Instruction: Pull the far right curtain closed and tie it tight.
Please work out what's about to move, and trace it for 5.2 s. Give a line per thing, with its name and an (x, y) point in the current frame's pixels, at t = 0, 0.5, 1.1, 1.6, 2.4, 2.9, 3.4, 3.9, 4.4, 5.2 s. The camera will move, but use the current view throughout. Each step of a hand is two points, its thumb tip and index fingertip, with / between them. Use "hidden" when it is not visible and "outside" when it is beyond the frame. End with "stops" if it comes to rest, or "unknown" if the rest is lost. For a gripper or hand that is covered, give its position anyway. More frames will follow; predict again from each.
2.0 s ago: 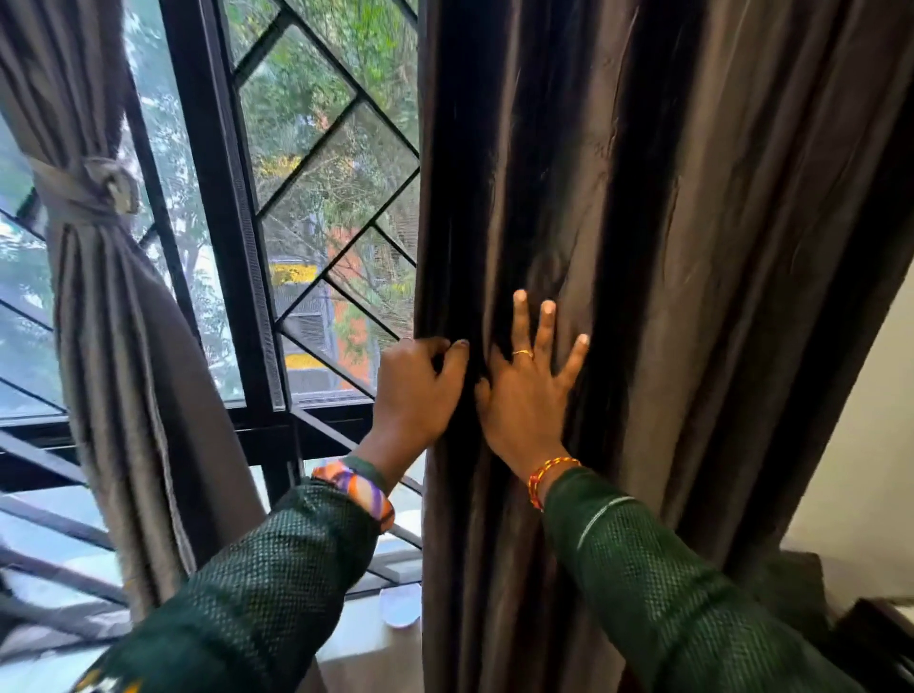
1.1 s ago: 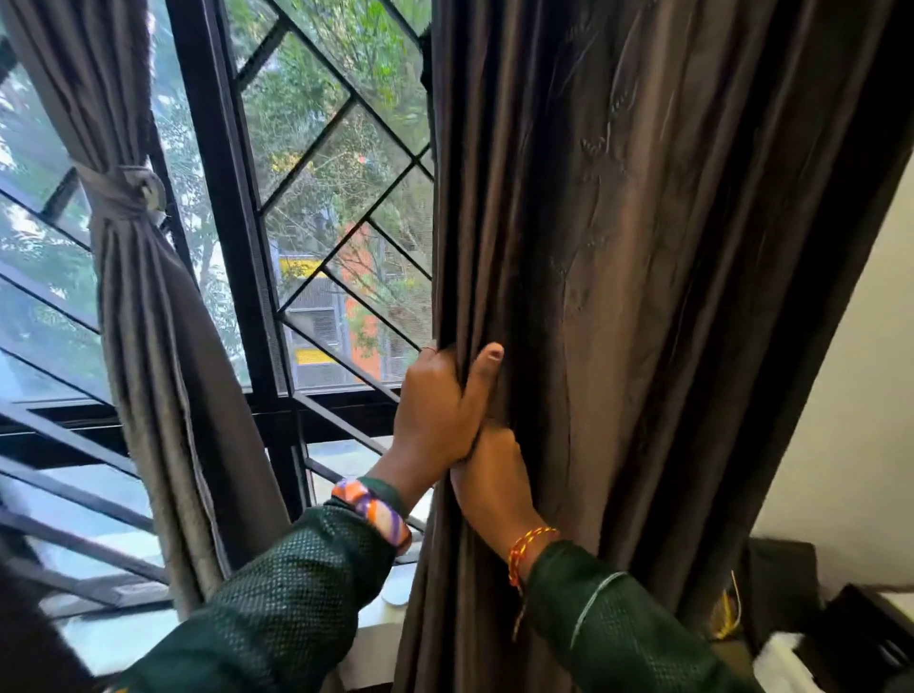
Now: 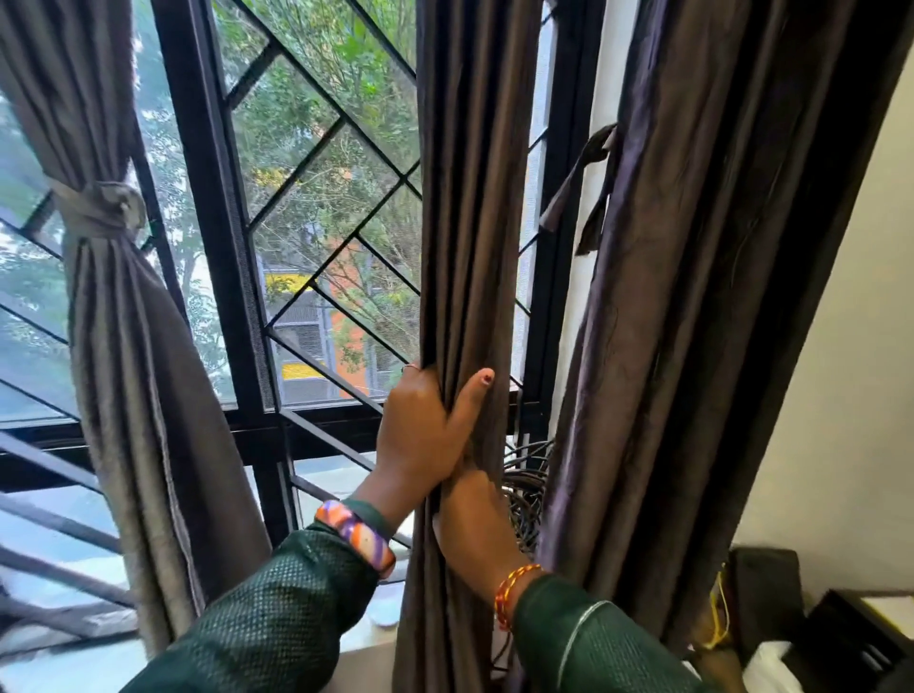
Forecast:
dark brown curtain: (464, 329) (441, 319) (510, 230) (503, 167) (461, 145) (409, 142) (432, 76) (463, 84) (524, 111) (512, 73)
dark fabric curtain tie: hidden hidden (442, 113) (431, 101) (406, 81) (324, 77) (273, 32) (312, 72) outside outside
left hand: (481, 370)/(456, 379) (429, 384)/(404, 319) (500, 291)/(475, 292) (426, 81)/(423, 17) outside/(477, 28) (392, 14)/(392, 4) outside (428, 17)/(403, 6) outside/(425, 26) outside
right hand: (449, 489)/(439, 466) (458, 451)/(443, 392) (524, 195)/(513, 164) (521, 193)/(501, 174) (461, 180)/(461, 139) (418, 53)/(427, 132) (535, 71)/(511, 85) (512, 37)/(503, 35) outside outside

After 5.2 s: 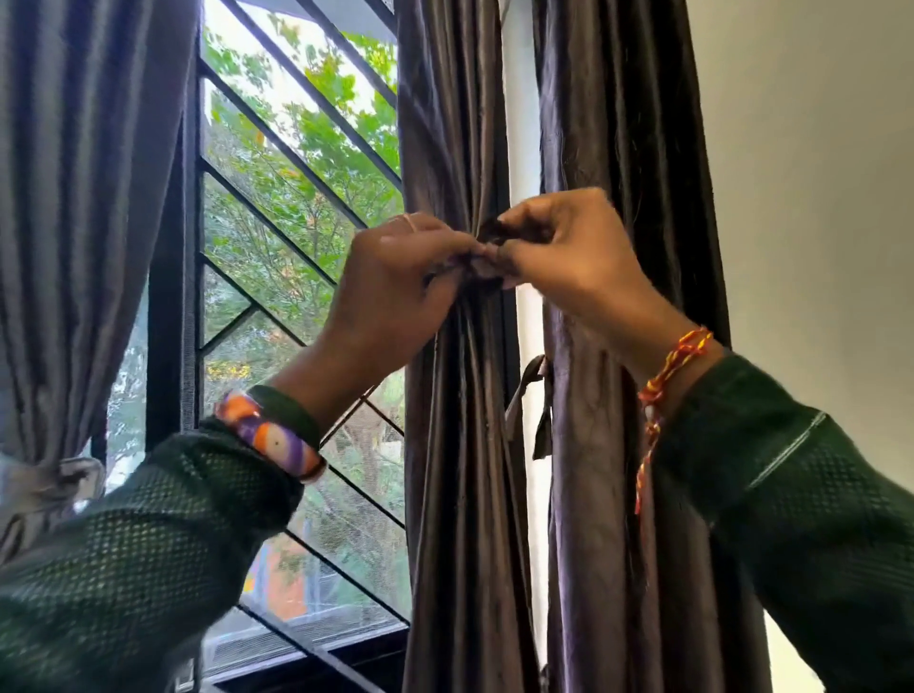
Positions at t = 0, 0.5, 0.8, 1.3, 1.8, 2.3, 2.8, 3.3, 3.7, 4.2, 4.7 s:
dark brown curtain: (460, 357) (451, 359) (425, 342) (415, 333) (401, 348) (418, 341) (431, 300) (407, 135) (455, 136) (572, 426) (572, 426)
dark brown curtain: (621, 407) (621, 407) (621, 407) (621, 407) (621, 407) (621, 407) (621, 407) (621, 407) (621, 407) (655, 154) (660, 175)
dark fabric curtain tie: (486, 254) (477, 253) (438, 235) (434, 236) (386, 281) (417, 263) (422, 292) (419, 305) stops
left hand: (458, 263)/(478, 249) (446, 265)/(449, 274) (434, 235)/(421, 228) (405, 200)/(397, 203) (405, 263)/(382, 274) (398, 235)/(406, 249) (363, 219)/(349, 258) outside/(364, 14) (481, 71)/(420, 2) (625, 86)/(572, 51) (597, 219)/(603, 122)
right hand: (483, 251)/(479, 258) (448, 219)/(452, 211) (439, 220)/(426, 230) (428, 198)/(442, 214) (399, 270)/(411, 261) (410, 279)/(433, 243) (433, 281)/(435, 265) (488, 133)/(490, 133) (491, 152)/(501, 129) (615, 96)/(615, 92) (596, 224)/(606, 210)

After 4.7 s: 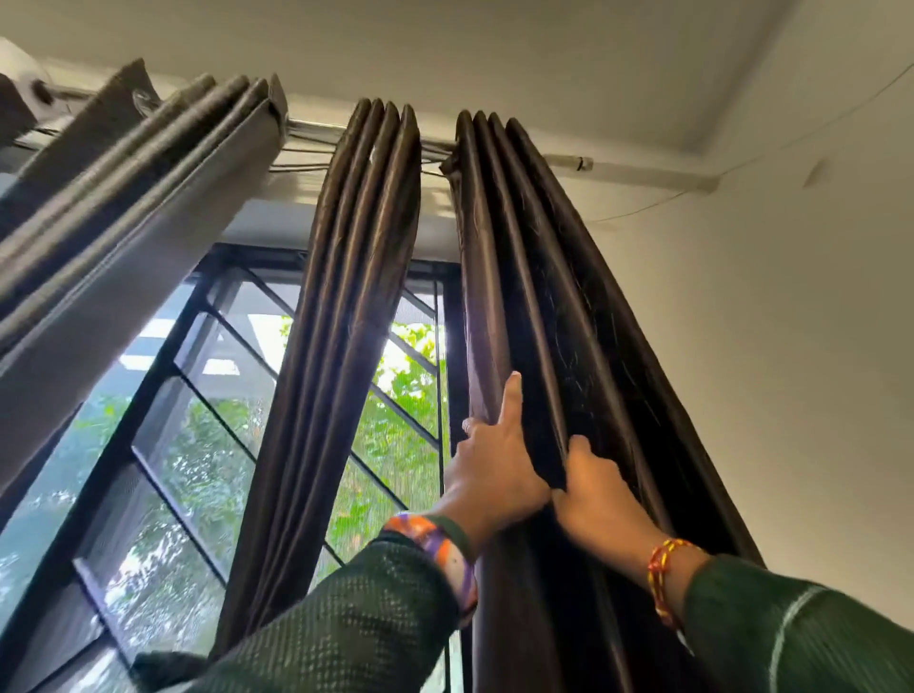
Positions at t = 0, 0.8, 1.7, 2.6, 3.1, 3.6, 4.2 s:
dark brown curtain: (578, 429) outside outside outside outside outside outside
left hand: (537, 486)/(515, 369) outside outside outside outside outside outside
right hand: (548, 490)/(560, 467) outside unknown

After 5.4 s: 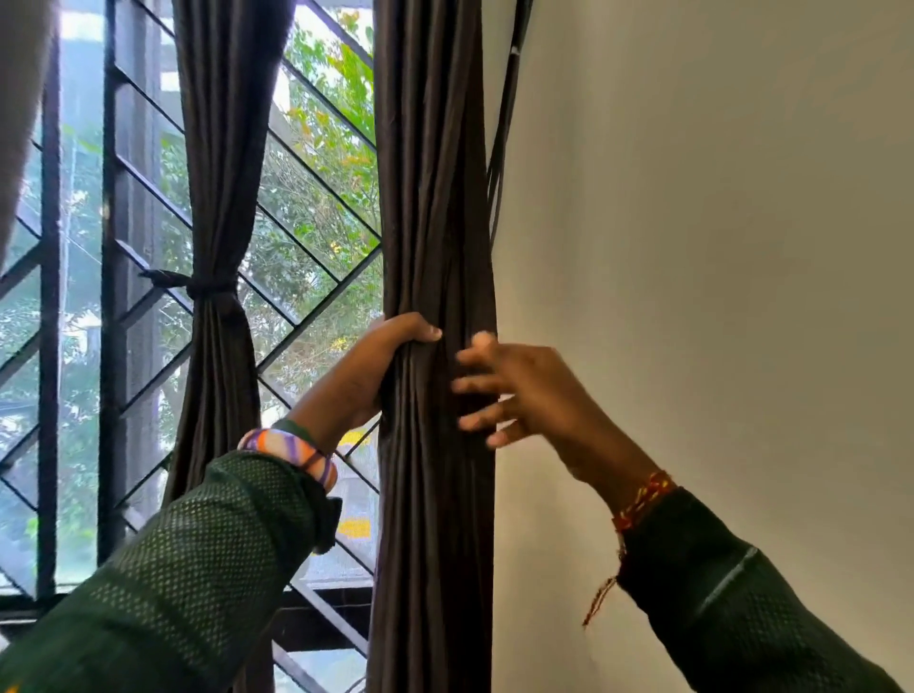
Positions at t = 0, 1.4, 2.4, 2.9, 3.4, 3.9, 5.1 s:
dark brown curtain: (436, 372) (435, 379) (435, 373) (453, 331) (456, 345) (467, 345) (446, 352)
dark fabric curtain tie: hidden (416, 342) (432, 279) (457, 291) (471, 278) (492, 294) (440, 316)
left hand: (445, 339)/(456, 345) (423, 335)/(406, 357) (423, 334)/(420, 345) (458, 296)/(469, 282) (473, 312)/(475, 282) (460, 274)/(461, 289) (425, 288)/(447, 302)
right hand: (468, 344)/(450, 357) (430, 335)/(403, 321) (426, 284)/(437, 287) (428, 232)/(425, 258) (478, 268)/(476, 272) (484, 271)/(488, 281) (447, 321)/(479, 355)

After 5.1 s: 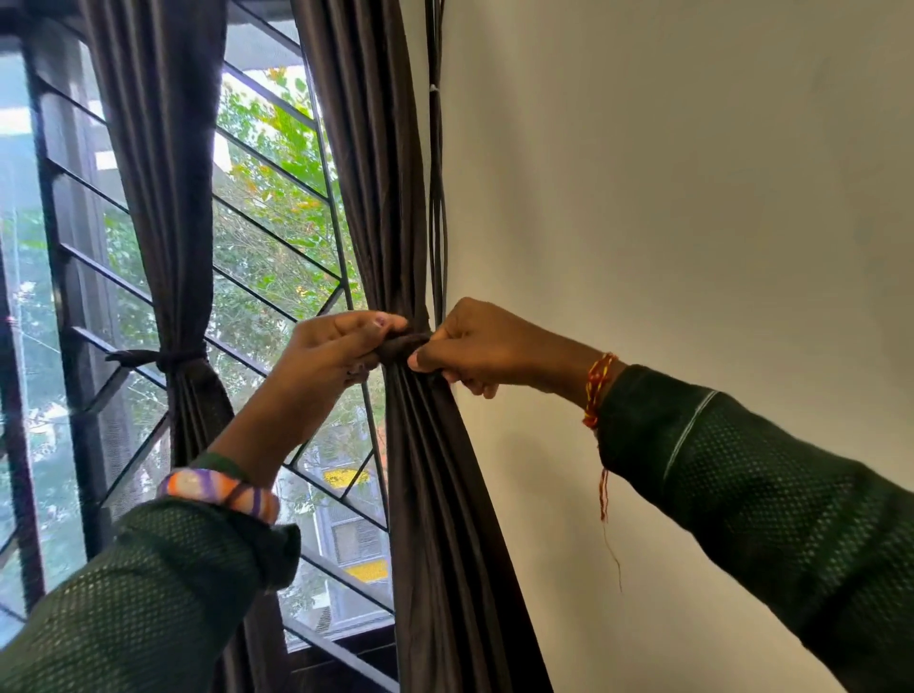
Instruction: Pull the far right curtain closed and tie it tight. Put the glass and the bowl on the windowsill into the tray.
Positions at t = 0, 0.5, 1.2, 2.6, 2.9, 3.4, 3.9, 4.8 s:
dark brown curtain: (414, 379) (410, 301) (410, 301) hidden hidden hidden hidden hidden
left hand: (384, 322)/(407, 331) (372, 308)/(370, 312) (84, 273)/(69, 300) outside outside outside outside outside
right hand: (410, 349)/(444, 376) (413, 316)/(452, 342) (102, 232)/(156, 259) outside outside outside outside outside

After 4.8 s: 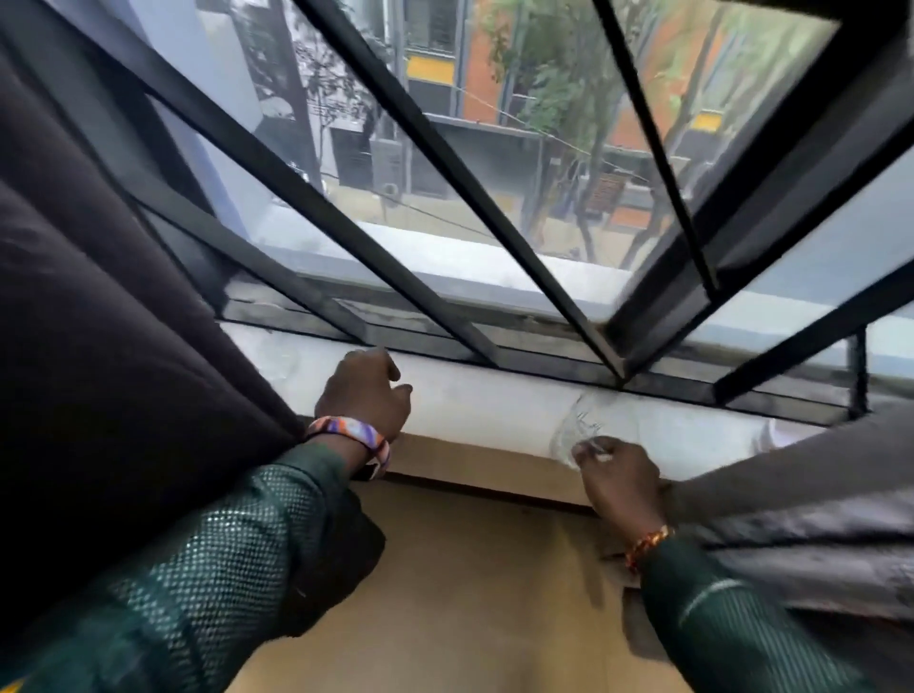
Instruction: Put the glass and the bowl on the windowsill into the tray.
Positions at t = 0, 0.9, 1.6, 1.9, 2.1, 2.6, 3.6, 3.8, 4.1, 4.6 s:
clear glass cup: (583, 432) (390, 409) hidden hidden hidden hidden outside outside outside hidden
left hand: (406, 379)/(393, 367) (274, 366)/(260, 365) outside unknown
right hand: (580, 443)/(582, 441) (386, 431)/(389, 420) unknown

